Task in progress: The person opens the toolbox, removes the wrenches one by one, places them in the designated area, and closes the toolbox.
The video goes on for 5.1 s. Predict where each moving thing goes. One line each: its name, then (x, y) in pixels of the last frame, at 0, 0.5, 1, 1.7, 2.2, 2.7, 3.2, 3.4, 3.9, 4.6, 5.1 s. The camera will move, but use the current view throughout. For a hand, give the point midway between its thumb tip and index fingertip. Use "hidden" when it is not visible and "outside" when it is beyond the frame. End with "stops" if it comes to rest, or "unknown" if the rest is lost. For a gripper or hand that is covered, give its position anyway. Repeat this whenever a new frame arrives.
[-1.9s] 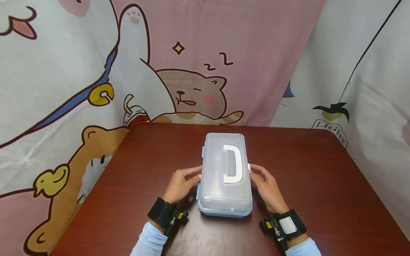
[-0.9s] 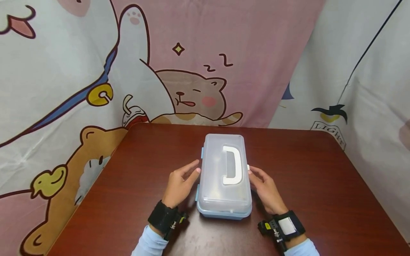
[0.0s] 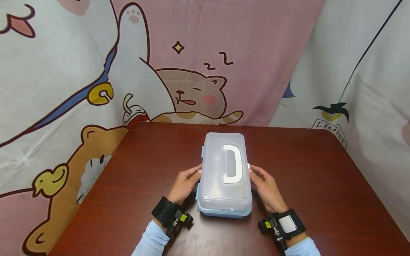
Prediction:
right hand: (249, 168) (249, 169) (249, 168) (250, 167) (252, 167) (255, 166) (256, 167) (258, 167) (262, 169) (258, 176) (258, 174)

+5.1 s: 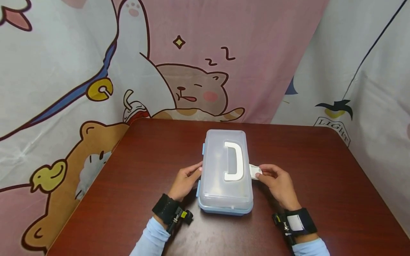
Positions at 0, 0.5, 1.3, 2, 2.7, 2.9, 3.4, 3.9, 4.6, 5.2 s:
left hand: (203, 167) (203, 167) (203, 167) (203, 167) (200, 165) (205, 168) (221, 186) (230, 200) stops
right hand: (259, 172) (255, 175) (250, 180) stops

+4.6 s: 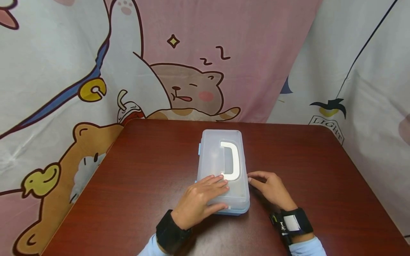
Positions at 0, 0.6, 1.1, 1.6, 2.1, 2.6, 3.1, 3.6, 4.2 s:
left hand: (228, 201) (228, 201) (227, 201) (226, 200) (224, 199) (220, 197) (218, 195) stops

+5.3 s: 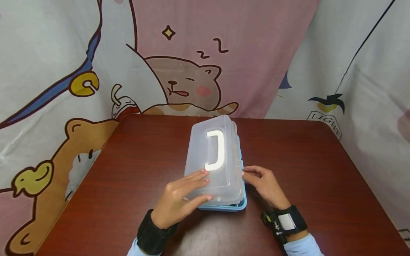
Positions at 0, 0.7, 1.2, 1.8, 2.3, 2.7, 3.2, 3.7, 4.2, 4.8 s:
left hand: (210, 192) (206, 192) (203, 191) (199, 191) (198, 191) (194, 190) (195, 189) (188, 179) (235, 199) (242, 199)

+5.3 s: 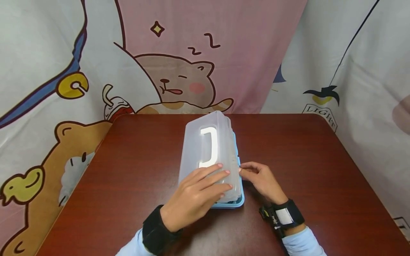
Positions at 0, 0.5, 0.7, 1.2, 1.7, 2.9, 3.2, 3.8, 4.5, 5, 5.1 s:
blue toolbox with translucent lid: (211, 161) (211, 161) (210, 160) (210, 160) (209, 158) (205, 158) (200, 157) (191, 160) (188, 162) stops
left hand: (228, 193) (215, 190) (209, 190) (214, 194) (208, 188) (176, 183) (158, 181) (128, 183) (124, 193) (128, 198) (129, 199)

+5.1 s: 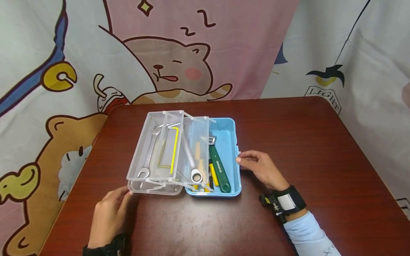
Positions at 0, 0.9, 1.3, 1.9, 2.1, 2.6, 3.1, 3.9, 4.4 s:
left hand: (127, 193) (122, 175) (154, 159) (190, 160) (191, 161) (211, 166) (223, 173) (225, 174) (228, 175)

